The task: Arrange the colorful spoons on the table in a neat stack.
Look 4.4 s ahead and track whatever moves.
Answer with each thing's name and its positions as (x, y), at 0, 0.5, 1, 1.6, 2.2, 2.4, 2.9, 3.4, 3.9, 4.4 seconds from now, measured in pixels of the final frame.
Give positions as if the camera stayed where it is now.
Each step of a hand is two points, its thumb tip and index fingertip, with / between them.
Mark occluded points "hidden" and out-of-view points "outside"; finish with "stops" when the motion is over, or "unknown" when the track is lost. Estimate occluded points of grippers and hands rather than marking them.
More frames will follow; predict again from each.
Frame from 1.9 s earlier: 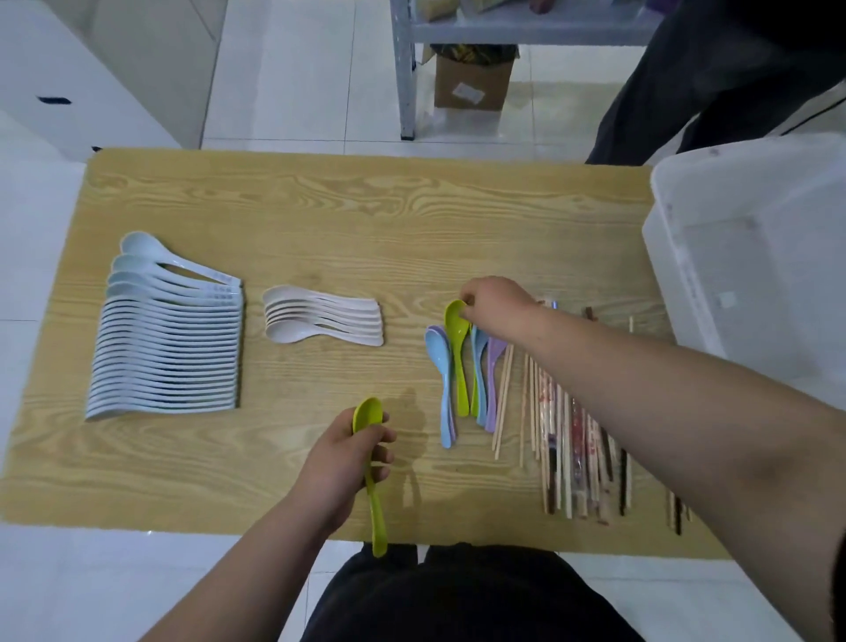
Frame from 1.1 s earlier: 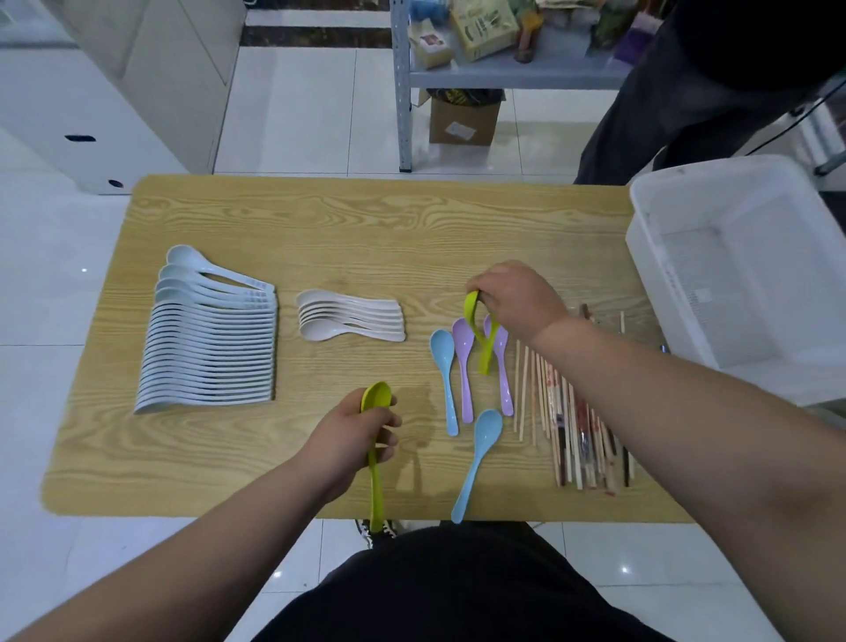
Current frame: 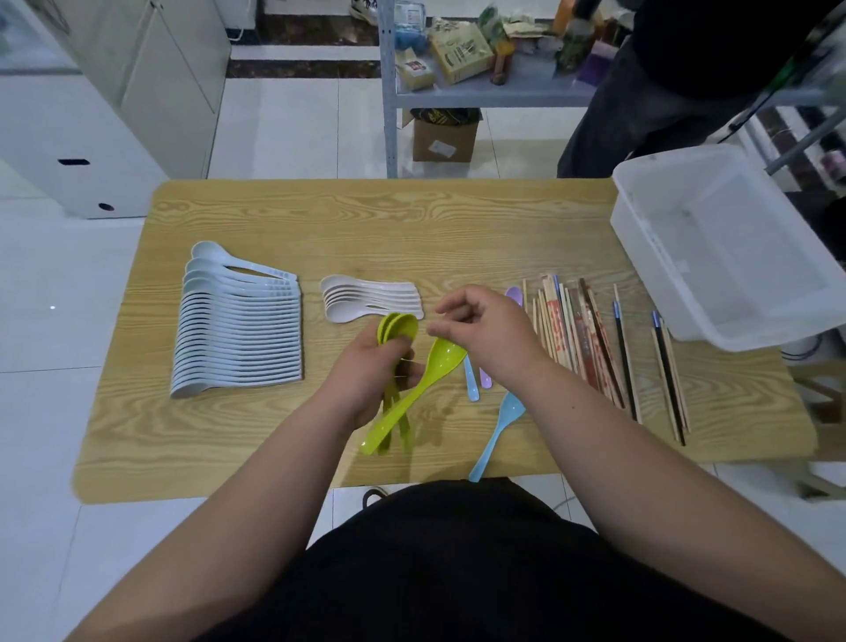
green plastic spoon: (387, 381) (366, 428) (343, 395) (357, 386) (371, 429) (378, 435) (401, 421) (393, 435) (384, 425) (387, 420)
green plastic spoon: (397, 380) (372, 428) (346, 395) (361, 382) (375, 425) (382, 432) (406, 418) (397, 431) (389, 420) (392, 416)
green plastic spoon: (415, 392) (358, 411) (339, 394) (364, 379) (380, 423) (387, 428) (408, 415) (399, 429) (393, 417) (396, 413)
blue plastic spoon: (497, 433) (497, 433) (497, 433) (497, 433) (504, 437) (504, 439) (488, 356) (455, 353) (417, 367) (413, 402)
blue plastic spoon: (469, 371) (469, 371) (469, 371) (469, 371) (469, 371) (469, 371) (469, 371) (458, 350) (414, 365) (402, 411)
left hand: (407, 345)/(411, 336) (377, 326)/(404, 350) (321, 340)/(343, 342) (337, 329)/(367, 338) (365, 380)/(365, 370) (375, 384)/(374, 375) (392, 371)/(390, 360) (380, 386)/(374, 375) (375, 371)/(376, 358) (389, 364)/(390, 347)
right hand: (428, 328)/(437, 312) (362, 334)/(373, 319) (339, 363)/(355, 342) (375, 400)/(369, 379) (489, 424)/(504, 410) (503, 430)/(508, 408) (489, 354)/(500, 356) (470, 345)/(465, 338) (426, 382)/(422, 368) (415, 412)/(397, 398)

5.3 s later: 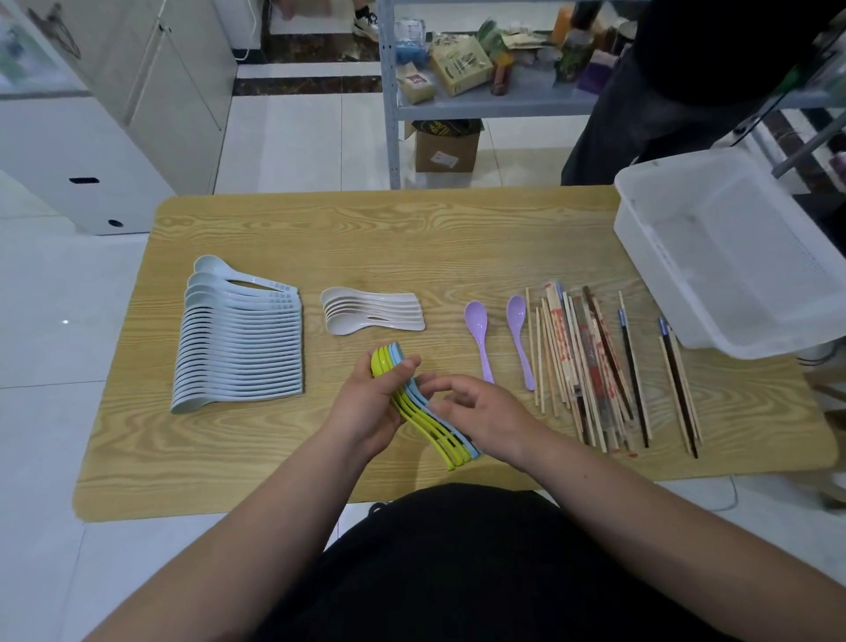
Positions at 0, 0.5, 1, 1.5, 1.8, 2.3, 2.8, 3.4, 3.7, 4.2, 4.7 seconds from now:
green plastic spoon: (411, 414) (423, 424) (425, 426) (397, 432) (388, 428) (402, 418) (415, 446) (486, 413) (500, 414) (508, 422) (508, 420)
green plastic spoon: (416, 410) (428, 421) (429, 422) (402, 428) (393, 424) (408, 415) (420, 442) (490, 408) (505, 409) (513, 417) (513, 417)
green plastic spoon: (420, 406) (431, 417) (432, 418) (405, 425) (396, 420) (412, 411) (424, 437) (493, 404) (508, 405) (517, 413) (517, 414)
blue plastic spoon: (430, 401) (446, 404) (446, 404) (417, 411) (407, 408) (424, 407) (435, 439) (513, 402) (535, 403) (545, 410) (543, 412)
blue plastic spoon: (426, 404) (436, 414) (437, 416) (409, 422) (401, 417) (418, 409) (430, 436) (499, 402) (514, 403) (522, 410) (523, 412)
purple plastic spoon: (518, 340) (516, 337) (494, 331) (481, 344) (482, 348) (435, 389) (450, 411) (518, 392) (533, 390) (532, 401) (531, 403)
purple plastic spoon: (481, 343) (481, 343) (481, 343) (488, 343) (486, 346) (432, 391) (445, 416) (506, 395) (516, 395) (530, 404) (528, 406)
left hand: (415, 363)/(405, 350) (426, 378)/(411, 372) (427, 379)/(412, 373) (399, 384)/(385, 378) (393, 379)/(380, 371) (410, 369)/(411, 353) (425, 393)/(421, 376) (488, 362)/(477, 352) (508, 367)/(492, 353) (519, 374)/(506, 349) (527, 363)/(503, 345)
right hand: (428, 402)/(418, 390) (518, 360)/(522, 356) (500, 353)/(503, 349) (485, 360)/(485, 353) (491, 359)/(490, 354) (437, 408)/(442, 397) (446, 432)/(453, 412) (519, 395)/(511, 386) (539, 386)/(532, 379) (539, 400)/(529, 386) (524, 454)/(511, 440)

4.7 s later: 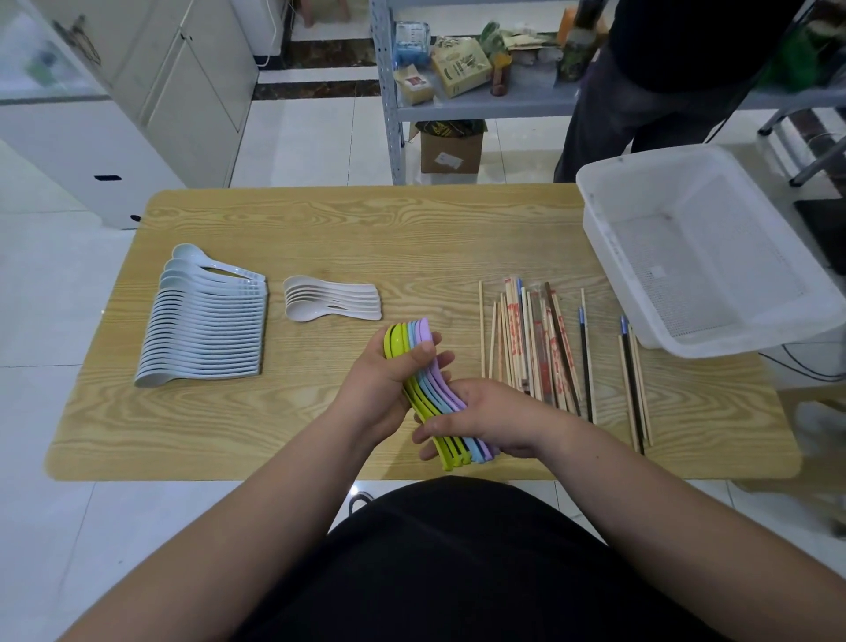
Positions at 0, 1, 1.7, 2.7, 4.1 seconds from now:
green plastic spoon: (415, 400) (392, 399) (353, 403) (353, 379) (428, 283)
green plastic spoon: (420, 397) (400, 396) (363, 398) (357, 377) (429, 290)
green plastic spoon: (424, 394) (405, 393) (367, 394) (358, 374) (429, 293)
blue plastic spoon: (435, 390) (418, 388) (380, 387) (363, 369) (429, 302)
blue plastic spoon: (430, 393) (411, 392) (372, 392) (358, 370) (428, 296)
purple plastic spoon: (446, 387) (430, 383) (389, 380) (367, 363) (427, 309)
purple plastic spoon: (440, 389) (423, 386) (383, 385) (363, 366) (428, 305)
left hand: (432, 345)/(425, 330) (374, 330)/(404, 332) (369, 340)/(373, 316) (346, 334)/(358, 336) (406, 311)/(397, 286)
right hand: (421, 432)/(419, 420) (393, 431)/(384, 410) (373, 433)/(360, 414) (386, 397)/(393, 392) (423, 306)/(428, 284)

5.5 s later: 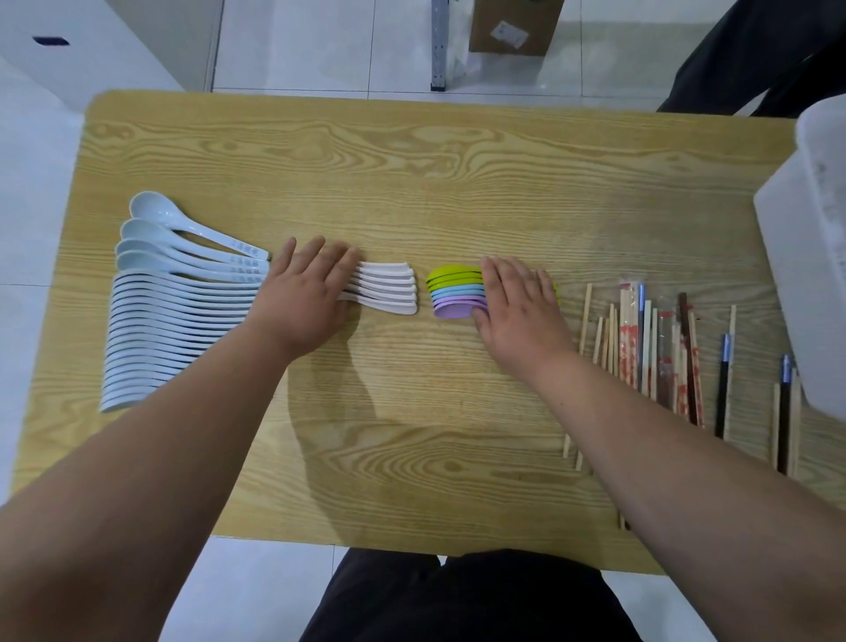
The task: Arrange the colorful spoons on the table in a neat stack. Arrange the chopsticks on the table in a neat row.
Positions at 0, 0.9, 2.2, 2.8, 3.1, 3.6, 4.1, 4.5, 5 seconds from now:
bundle of wooden chopsticks: (637, 364) (637, 364) (637, 364) (637, 364) (637, 364) (625, 413) (620, 412) (630, 414) (628, 413)
red chopsticks in clear wrapper: (666, 376) (666, 376) (666, 376) (681, 382) (713, 389) (720, 390) (740, 403) stops
left hand: (348, 300)/(350, 247) (402, 467)/(401, 417) (642, 413)/(602, 391) (617, 434)/(599, 421) (618, 443)/(613, 438) (620, 445)/(602, 431) (621, 414)/(566, 382) (654, 413)/(591, 379) (640, 410)/(603, 390)
right hand: (477, 306)/(491, 260) (473, 461)/(472, 410) (711, 486)/(680, 427) (713, 429)/(715, 412) (734, 428)/(726, 415) (736, 425)/(732, 396) (667, 443)/(668, 408) (703, 439)/(678, 399) (706, 438)/(677, 401)

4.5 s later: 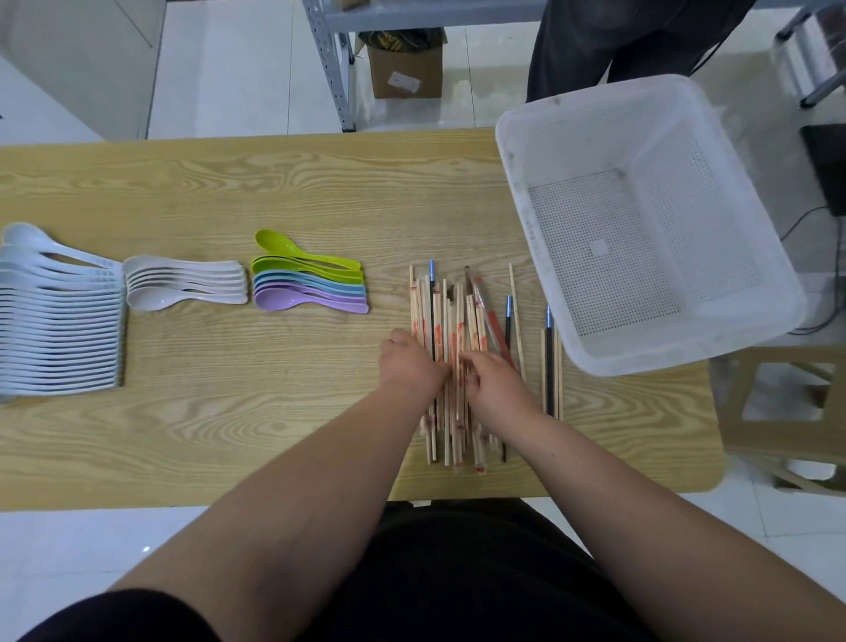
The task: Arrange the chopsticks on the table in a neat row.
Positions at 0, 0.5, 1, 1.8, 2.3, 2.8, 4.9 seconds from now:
bundle of wooden chopsticks: (434, 368) (437, 369) (403, 377) (364, 394) (347, 387) (378, 379) (376, 353)
left hand: (447, 363)/(399, 342) (434, 362)/(410, 350) (418, 370)/(413, 365) (380, 389)/(379, 378) (365, 381)/(363, 370) (394, 350)/(402, 355) (378, 355)/(396, 348)
right hand: (472, 376)/(461, 348) (474, 375)/(461, 351) (451, 381)/(463, 347) (445, 379)/(459, 361) (447, 372)/(458, 367) (372, 371)/(380, 354) (328, 351)/(323, 350)

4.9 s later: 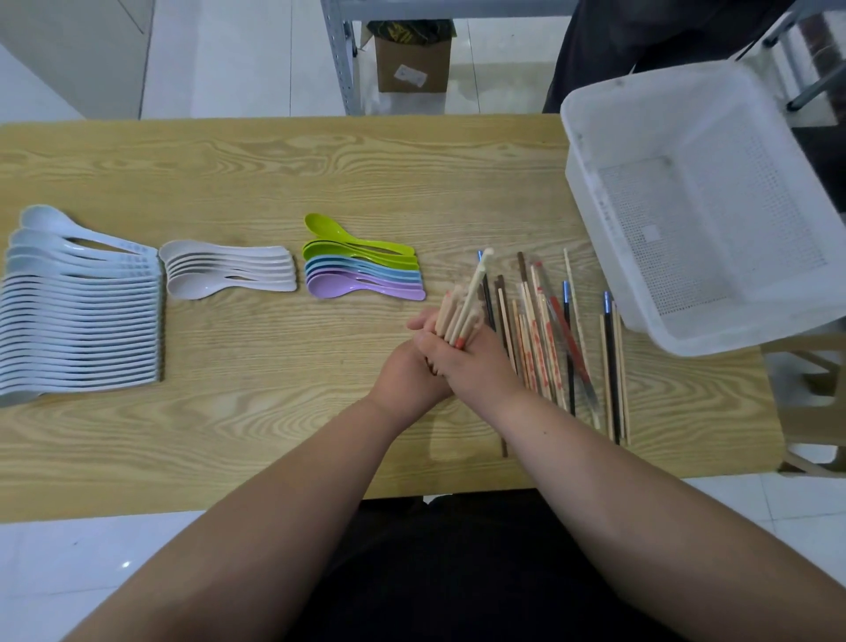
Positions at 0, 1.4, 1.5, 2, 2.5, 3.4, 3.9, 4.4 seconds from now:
bundle of wooden chopsticks: (452, 338) (466, 362) (468, 362) (458, 367) (483, 365) (491, 353) (472, 339) (471, 341)
black chopstick with blue tip: (570, 355) (560, 351) (560, 351) (575, 377) (578, 358) stops
left hand: (454, 340)/(468, 333) (488, 379)/(477, 365) (490, 377)/(479, 363) (479, 384)/(470, 371) (487, 355)/(489, 352) (519, 381)/(500, 347) unknown
right hand: (416, 334)/(414, 332) (536, 366)/(543, 343) (536, 367)/(542, 348) (532, 359)/(538, 358) (491, 363)/(492, 353) (487, 316)/(483, 295) (445, 352)/(446, 317) (442, 360)/(447, 330)

